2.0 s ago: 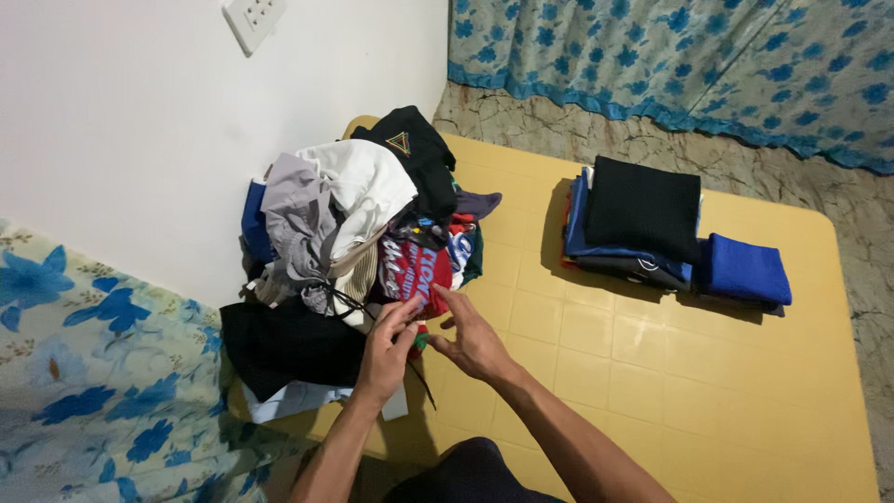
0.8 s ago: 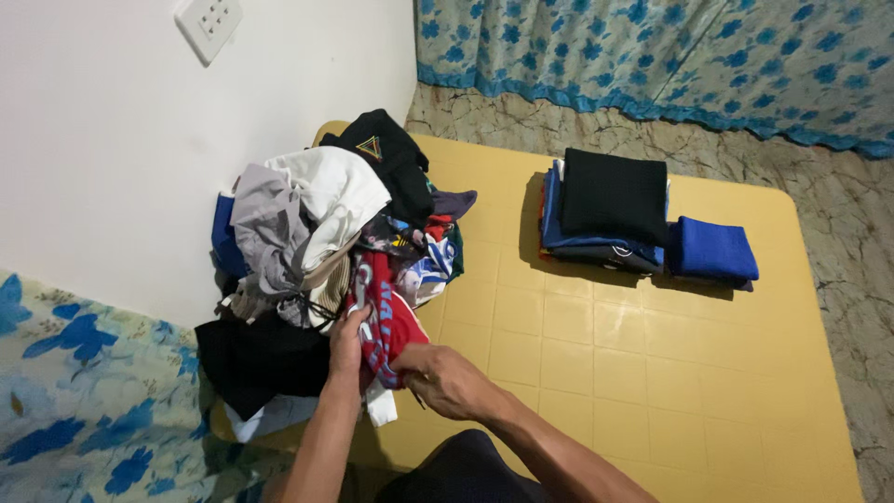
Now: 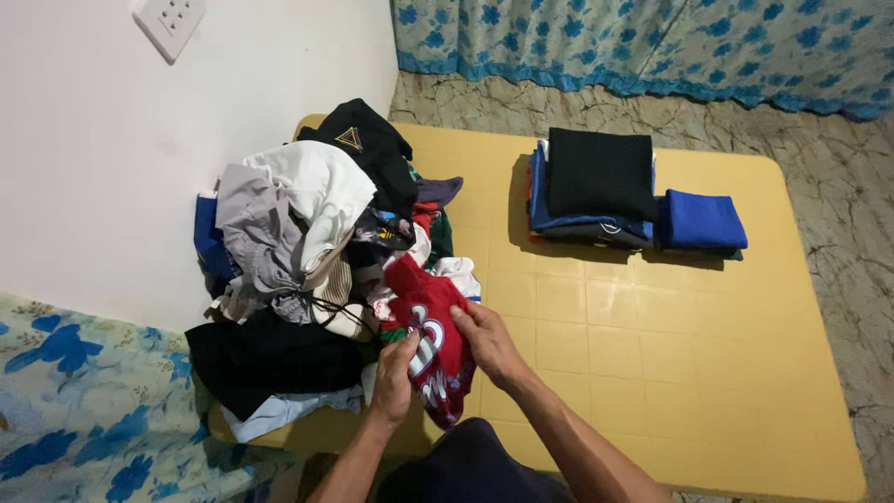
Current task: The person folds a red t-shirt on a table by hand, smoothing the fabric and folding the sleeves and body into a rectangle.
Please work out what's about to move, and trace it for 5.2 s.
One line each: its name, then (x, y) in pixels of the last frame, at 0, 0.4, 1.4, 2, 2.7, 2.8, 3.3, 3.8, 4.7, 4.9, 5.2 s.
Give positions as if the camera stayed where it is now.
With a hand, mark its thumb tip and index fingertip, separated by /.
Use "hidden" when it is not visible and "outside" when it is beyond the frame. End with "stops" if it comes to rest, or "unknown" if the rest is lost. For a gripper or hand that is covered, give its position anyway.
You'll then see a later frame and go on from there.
red printed t-shirt: (433, 333) (518, 364) (557, 352) (574, 355) (579, 366) (576, 366) (576, 367) (580, 366) (606, 360) (610, 362) (612, 382)
left hand: (412, 337)/(429, 354) (452, 337)/(454, 333) (493, 340)/(480, 314) (563, 394)/(555, 370) (562, 415)/(555, 390) (559, 411)/(553, 390) (546, 402)/(546, 387) (528, 379)/(523, 372) (596, 390)/(575, 355) (568, 364)/(564, 362) (589, 355)/(598, 354)
right hand: (455, 309)/(441, 307) (551, 317)/(532, 318) (579, 335)/(575, 323) (603, 344)/(597, 331) (629, 376)/(628, 354) (630, 385)/(627, 365) (635, 389)/(630, 387) (649, 386)/(642, 386) (642, 357)/(631, 352) (675, 345)/(663, 337) (661, 366)/(657, 334)

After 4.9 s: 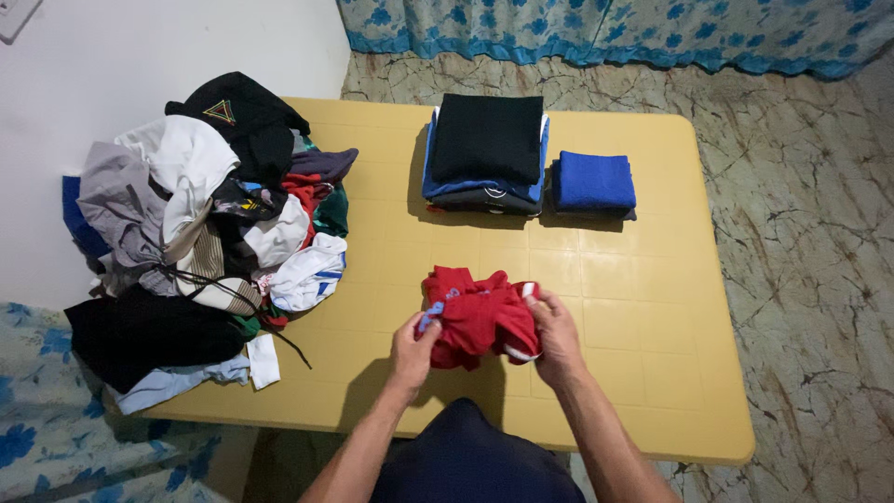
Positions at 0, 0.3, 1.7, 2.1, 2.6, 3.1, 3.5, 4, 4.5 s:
red printed t-shirt: (475, 319) (460, 336) (462, 342) (462, 338) (462, 343) (475, 339) (495, 342) (492, 308) (486, 292)
left hand: (438, 323)/(440, 323) (437, 310)/(452, 310) (402, 321)/(398, 312) (424, 349)/(412, 319) (388, 324)/(386, 320) (439, 308)/(441, 313) (465, 330)/(455, 327) (404, 304)/(403, 283) (351, 298)/(355, 287)
right hand: (531, 299)/(526, 292) (503, 318)/(516, 289) (590, 318)/(590, 316) (511, 347)/(522, 326) (541, 333)/(544, 331) (504, 339)/(512, 327) (510, 367)/(528, 328) (557, 314)/(578, 312) (595, 318)/(607, 320)

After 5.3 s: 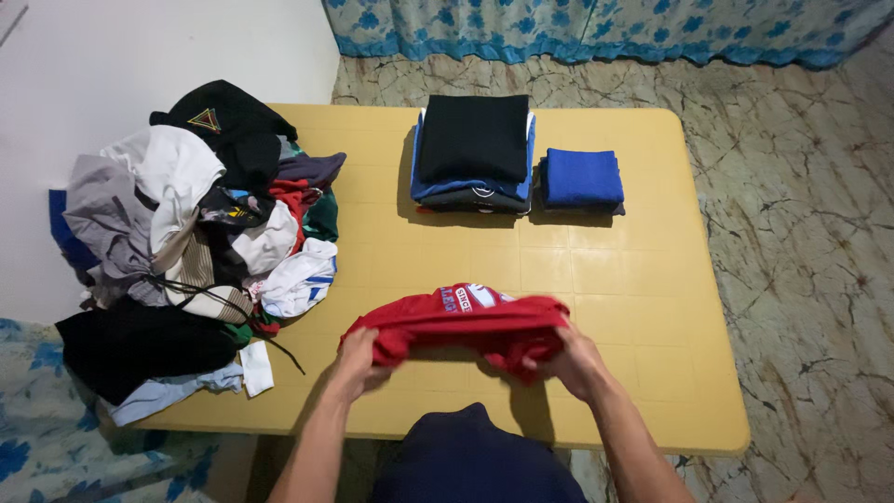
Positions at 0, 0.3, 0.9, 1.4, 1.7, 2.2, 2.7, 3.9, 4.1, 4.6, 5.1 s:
red printed t-shirt: (461, 324) (478, 275) (467, 296) (461, 348) (462, 350) (432, 341) (437, 350) (468, 371) (469, 377) (480, 328) (493, 237)
left hand: (375, 330)/(387, 330) (361, 275)/(370, 257) (349, 316)/(352, 323) (366, 361)/(353, 366) (392, 357)/(374, 335) (465, 363)/(449, 348) (491, 387)/(488, 378) (417, 353)/(427, 314) (412, 346)/(411, 333) (403, 293)/(397, 285) (399, 269)/(388, 253)
right hand: (555, 327)/(539, 315) (582, 257)/(578, 241) (583, 343)/(572, 323) (540, 374)/(543, 381) (547, 327)/(574, 316) (481, 410)/(465, 392) (495, 351)/(485, 351) (552, 357)/(534, 343) (534, 383)/(534, 339) (552, 316)/(544, 315) (596, 285)/(601, 252)

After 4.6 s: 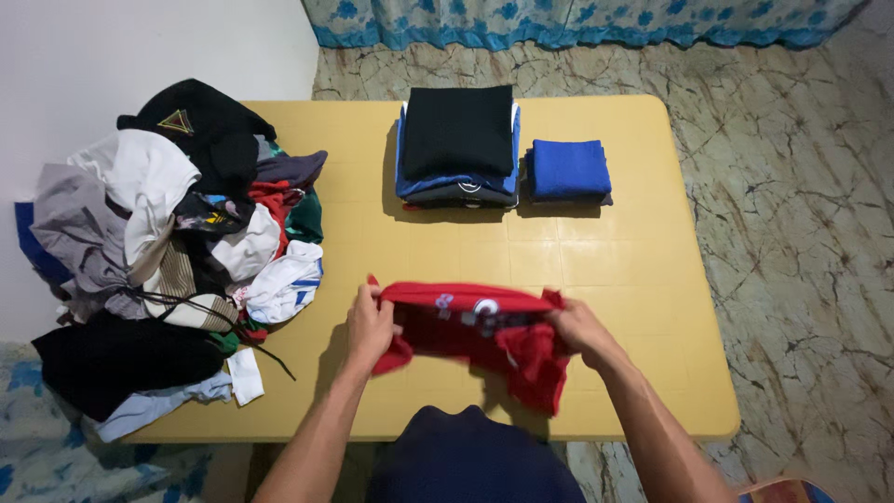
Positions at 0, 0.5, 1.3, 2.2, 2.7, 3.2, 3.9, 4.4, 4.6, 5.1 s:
red printed t-shirt: (471, 328) (479, 237) (474, 288) (466, 302) (463, 303) (461, 316) (465, 273) (467, 295) (469, 308) (468, 315)
left hand: (390, 296)/(384, 289) (384, 274)/(371, 258) (379, 353)/(380, 317) (338, 373)/(325, 367) (348, 361)/(334, 363) (333, 372)/(331, 378) (337, 305)/(341, 297) (327, 340)/(334, 335) (328, 369)/(330, 372) (325, 382)/(313, 380)
right hand: (543, 313)/(535, 313) (585, 282)/(590, 248) (561, 387)/(553, 368) (595, 372)/(601, 370) (578, 355)/(588, 360) (581, 385)/(573, 405) (583, 296)/(578, 281) (588, 355)/(587, 344) (586, 382)/(584, 371) (597, 366)/(605, 382)

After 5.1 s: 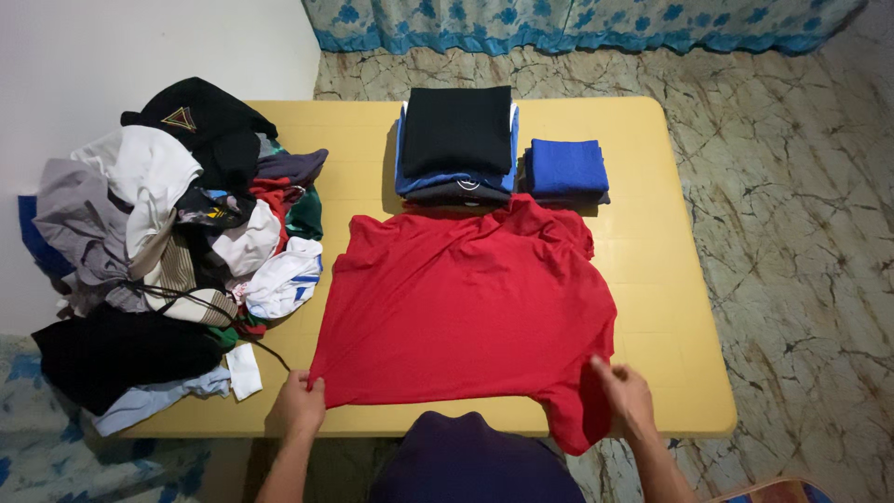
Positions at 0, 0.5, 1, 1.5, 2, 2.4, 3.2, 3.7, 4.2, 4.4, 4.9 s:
red printed t-shirt: (465, 310) (465, 310) (467, 309) (462, 319) (456, 320) (456, 341) (449, 334) (448, 334) (457, 346) (456, 354) (457, 361)
left hand: (322, 377)/(310, 375) (325, 371)/(310, 368) (319, 375)/(309, 375) (318, 396)/(303, 396) (339, 365)/(319, 362) (324, 405)/(305, 405) (358, 310)/(345, 280) (363, 277)/(359, 246) (351, 301)/(340, 293) (354, 328)/(342, 313) (362, 361)/(352, 346)
right hand: (592, 360)/(601, 377) (600, 332)/(595, 337) (613, 360)/(620, 351) (603, 404)/(608, 398) (575, 336)/(590, 329) (590, 402)/(595, 399) (552, 312)/(566, 292) (541, 281)/(566, 261) (560, 318)/(564, 309) (560, 361)/(559, 350) (523, 369)/(536, 348)

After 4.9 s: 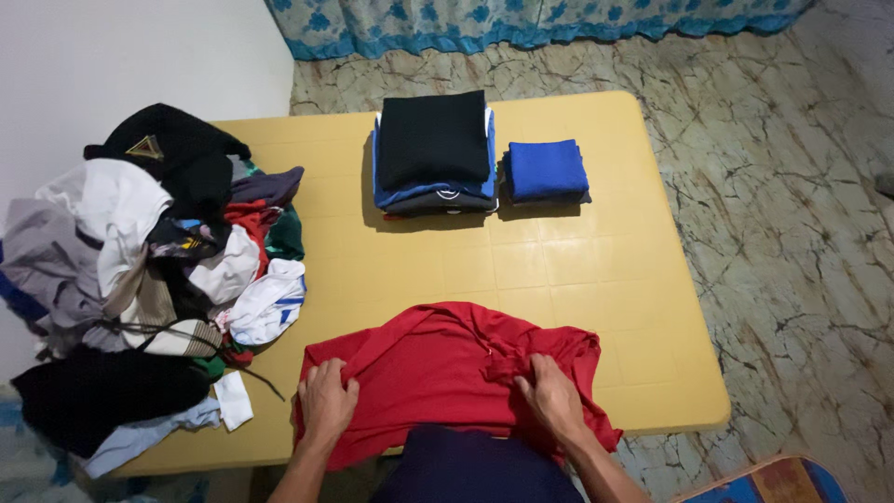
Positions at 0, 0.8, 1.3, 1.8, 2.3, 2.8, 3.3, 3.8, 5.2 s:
red printed t-shirt: (450, 374) (442, 381) (452, 390) (453, 390) (454, 390) (458, 379) (457, 374) (461, 367) (449, 325)
left hand: (353, 380)/(342, 366) (368, 365)/(358, 343) (495, 359)/(493, 343) (474, 324)/(470, 319) (487, 317)/(483, 314) (432, 323)/(432, 314) (384, 383)/(375, 344) (344, 325)/(338, 321) (334, 259)/(320, 237)
right hand: (517, 378)/(529, 356) (545, 347)/(546, 336) (518, 359)/(511, 356) (537, 358)/(537, 332) (532, 364)/(543, 353) (576, 300)/(564, 302) (614, 292)/(601, 287) (639, 281)/(626, 278) (571, 209)/(567, 199)

